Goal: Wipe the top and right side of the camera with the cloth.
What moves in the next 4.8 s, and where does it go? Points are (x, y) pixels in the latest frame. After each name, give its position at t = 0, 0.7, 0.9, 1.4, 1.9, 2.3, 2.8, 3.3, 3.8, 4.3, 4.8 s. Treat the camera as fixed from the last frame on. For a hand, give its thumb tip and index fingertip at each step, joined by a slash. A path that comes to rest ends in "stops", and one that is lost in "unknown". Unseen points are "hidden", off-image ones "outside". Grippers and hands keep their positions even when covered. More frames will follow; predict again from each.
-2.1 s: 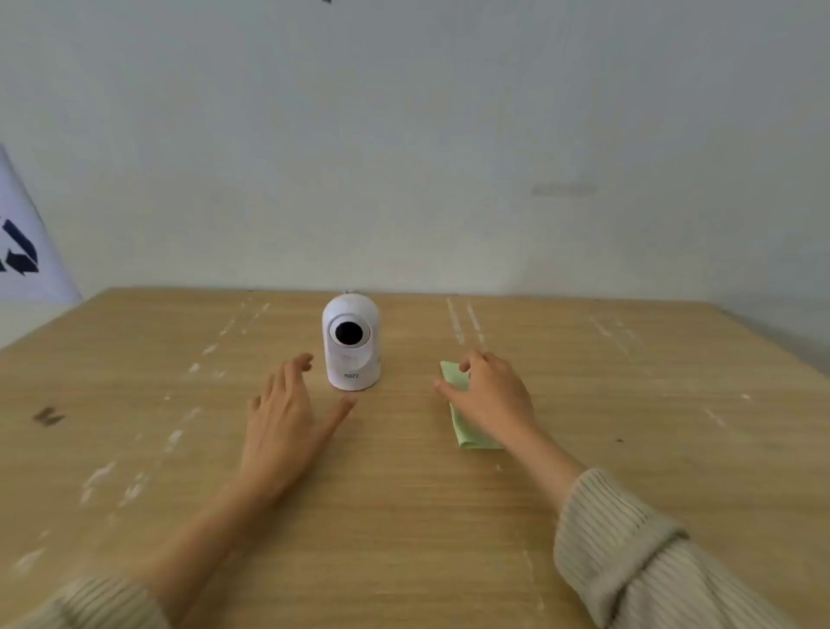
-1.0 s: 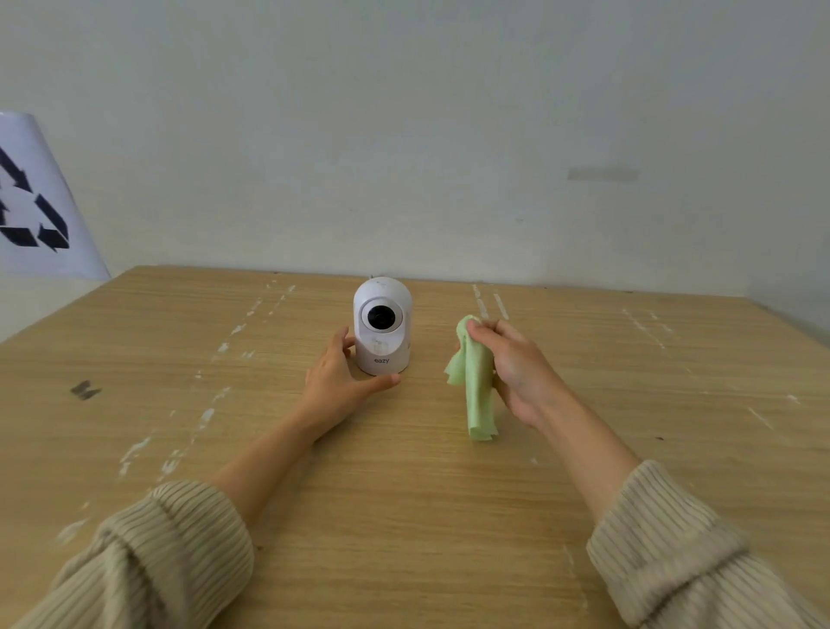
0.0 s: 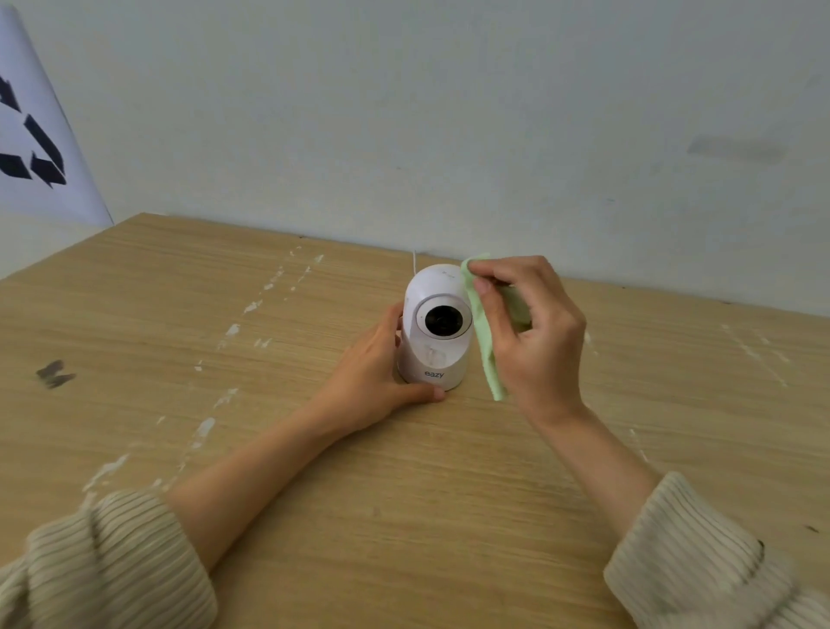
light green cloth: (486, 324) (491, 312) (471, 305) (494, 325) (499, 348) (486, 361) (508, 392) (504, 376) (473, 409) (481, 393) (475, 418)
left hand: (445, 391)/(421, 303) (449, 396)/(427, 313) (450, 395)/(429, 310) (447, 396)/(431, 314) (444, 396)/(430, 310) (453, 397)/(432, 312) (452, 397)/(437, 314) (444, 396)/(431, 315) (443, 393)/(431, 316) (440, 393)/(425, 314) (436, 395)/(429, 321)
right hand: (488, 275)/(482, 266) (466, 261)/(451, 259) (432, 262)/(419, 264) (462, 259)/(444, 267) (497, 290)/(494, 272) (481, 304)/(484, 277) (498, 335)/(505, 332) (505, 326)/(511, 323) (470, 369)/(476, 367) (471, 353)/(470, 345) (462, 374)/(461, 371)

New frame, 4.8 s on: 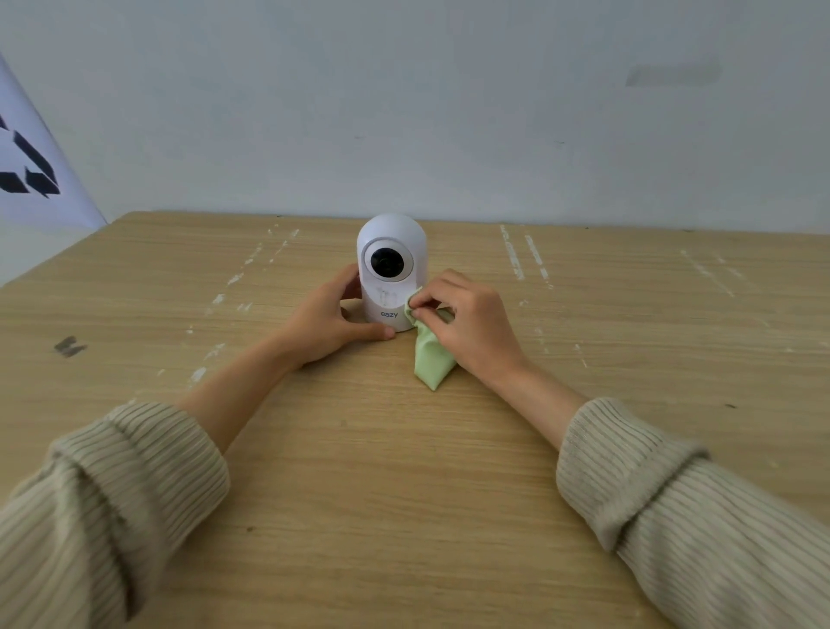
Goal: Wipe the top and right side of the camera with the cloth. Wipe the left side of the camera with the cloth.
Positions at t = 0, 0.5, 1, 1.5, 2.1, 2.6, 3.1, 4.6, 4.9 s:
light green cloth: (432, 348) (428, 345) (420, 353) (416, 351) (417, 359) (479, 339) (385, 369) (361, 256) (365, 252)
left hand: (398, 333)/(388, 271) (397, 332)/(384, 269) (384, 329)/(382, 267) (382, 329)/(380, 269) (376, 336)/(379, 271) (377, 335)/(378, 266) (385, 344)/(364, 298) (361, 248)/(376, 225) (370, 251)/(363, 243)
right hand: (417, 311)/(416, 308) (417, 301)/(411, 288) (405, 311)/(399, 305) (405, 303)/(399, 295) (404, 313)/(386, 317) (463, 299)/(456, 294) (372, 312)/(391, 302) (386, 307)/(417, 255) (386, 308)/(418, 254)

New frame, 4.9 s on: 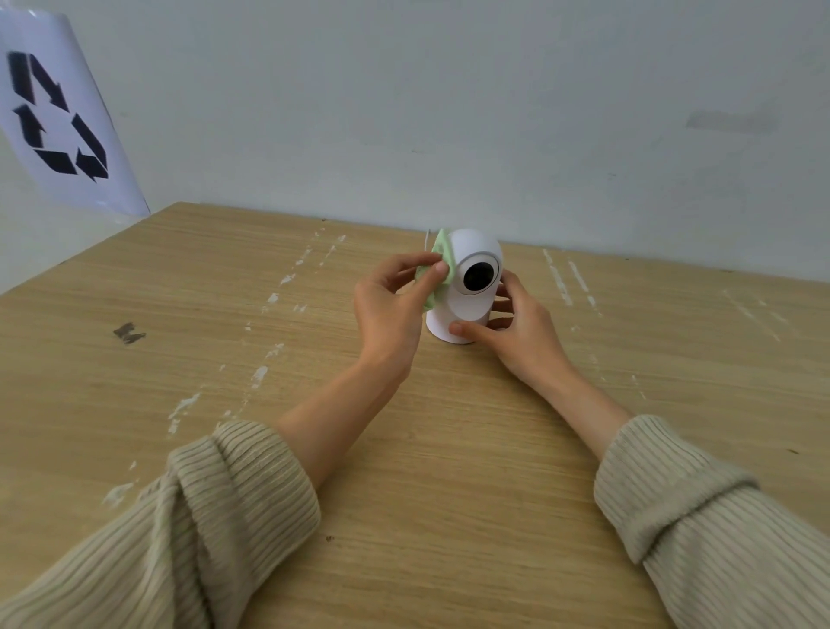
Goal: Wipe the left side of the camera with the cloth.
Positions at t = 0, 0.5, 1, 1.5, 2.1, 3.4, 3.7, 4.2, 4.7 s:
light green cloth: (438, 266) (408, 310) (424, 287) (424, 324) (422, 324) (431, 302) (431, 313) (430, 339) (382, 310)
left hand: (444, 265)/(437, 256) (417, 289)/(410, 282) (428, 268)/(434, 261) (432, 313)/(424, 298) (434, 323)/(416, 296) (450, 293)/(426, 270) (458, 308)/(426, 286) (457, 334)/(426, 323) (401, 292)/(384, 293)
right hand: (448, 323)/(480, 271) (449, 324)/(479, 268) (447, 323)/(479, 270) (449, 324)/(479, 270) (459, 334)/(480, 272) (456, 331)/(479, 269) (460, 331)/(480, 268) (459, 331)/(481, 268) (469, 322)/(487, 271)

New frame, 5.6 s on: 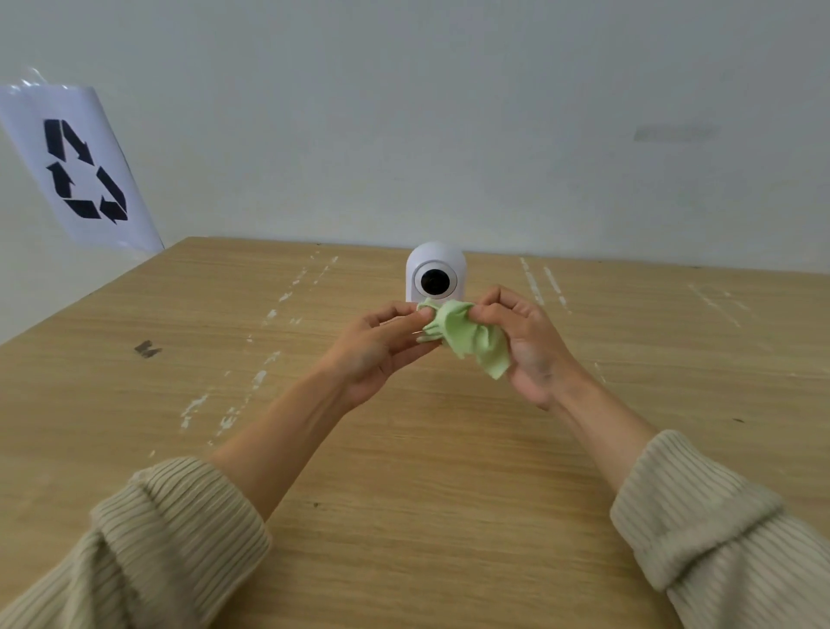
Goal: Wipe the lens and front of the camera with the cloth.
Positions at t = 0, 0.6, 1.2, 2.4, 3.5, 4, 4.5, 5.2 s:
light green cloth: (467, 333) (476, 289) (450, 292) (459, 282) (474, 288) (445, 285) (448, 283) (429, 283)
left hand: (431, 315)/(430, 314) (436, 326)/(403, 263) (436, 327)/(424, 278) (435, 333)/(423, 280) stops
right hand: (461, 313)/(481, 317) (453, 283)/(472, 278) (448, 287)/(446, 279) (443, 280)/(451, 260) (463, 270)/(462, 265) (448, 279)/(434, 263) (446, 264)/(443, 259) (434, 269)/(433, 272)

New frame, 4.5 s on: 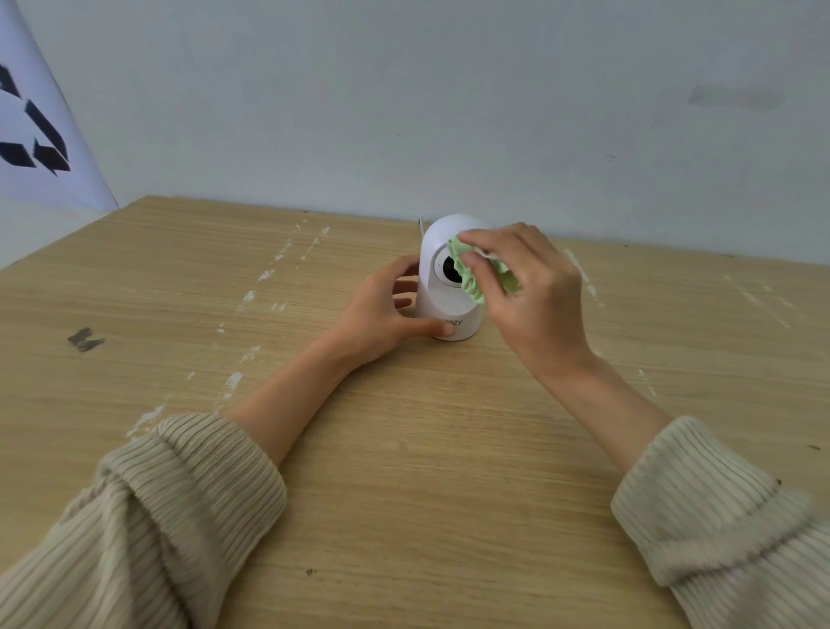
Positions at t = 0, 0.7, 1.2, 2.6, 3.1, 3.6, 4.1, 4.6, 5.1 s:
light green cloth: (477, 270) (452, 268) (455, 285) (476, 268) (477, 268) (481, 279) (453, 302) (457, 306) (447, 327)
left hand: (458, 331)/(438, 265) (456, 332)/(436, 265) (459, 334)/(436, 263) (455, 333)/(437, 262) (455, 333)/(437, 262) (456, 334)/(436, 261) (459, 332)/(439, 262) (443, 346)/(436, 265) (427, 342)/(434, 267)
right hand: (477, 245)/(473, 238) (460, 251)/(458, 254) (484, 293)/(457, 288) (500, 283)/(474, 274) (500, 286)/(474, 273) (494, 279)/(490, 275) (478, 300)/(459, 303) (484, 308)/(466, 314) (461, 331)/(453, 339)

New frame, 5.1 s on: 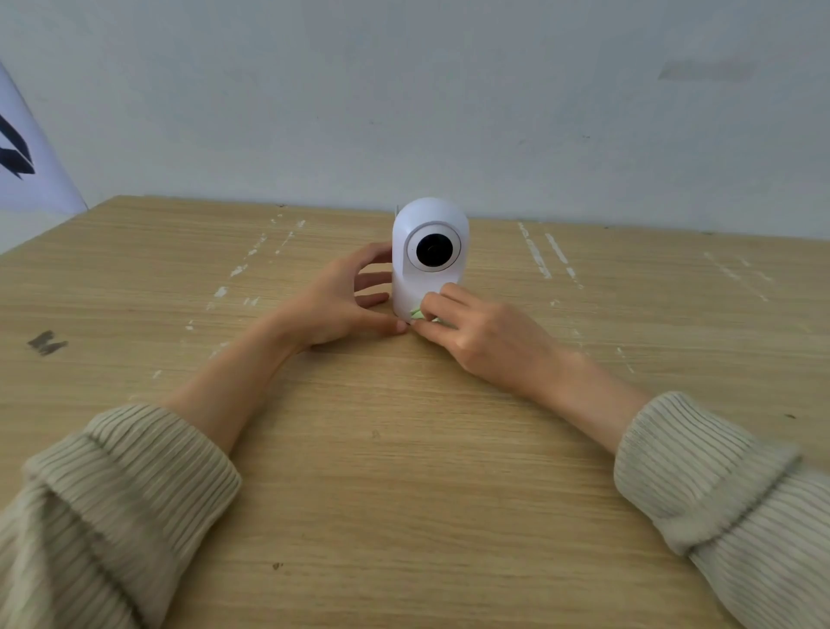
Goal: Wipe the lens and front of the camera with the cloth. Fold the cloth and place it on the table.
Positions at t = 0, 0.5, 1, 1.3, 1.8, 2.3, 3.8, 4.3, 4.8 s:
light green cloth: (421, 314) (480, 307) (495, 282) (439, 306) (446, 339) (514, 354) (602, 356) (625, 307) (538, 364)
left hand: (403, 330)/(408, 254) (417, 320)/(409, 250) (416, 326)/(405, 258) (407, 333)/(407, 263) (366, 307)/(362, 268) (496, 341)/(493, 328) (579, 325)/(573, 328) (546, 284)/(568, 272) (480, 371)/(499, 333)
right hand: (436, 317)/(429, 326) (477, 311)/(467, 313) (495, 267)/(487, 257) (445, 304)/(435, 295) (439, 322)/(426, 317) (522, 295)/(521, 292) (627, 327)/(633, 326) (660, 307)/(662, 290) (522, 353)/(541, 364)

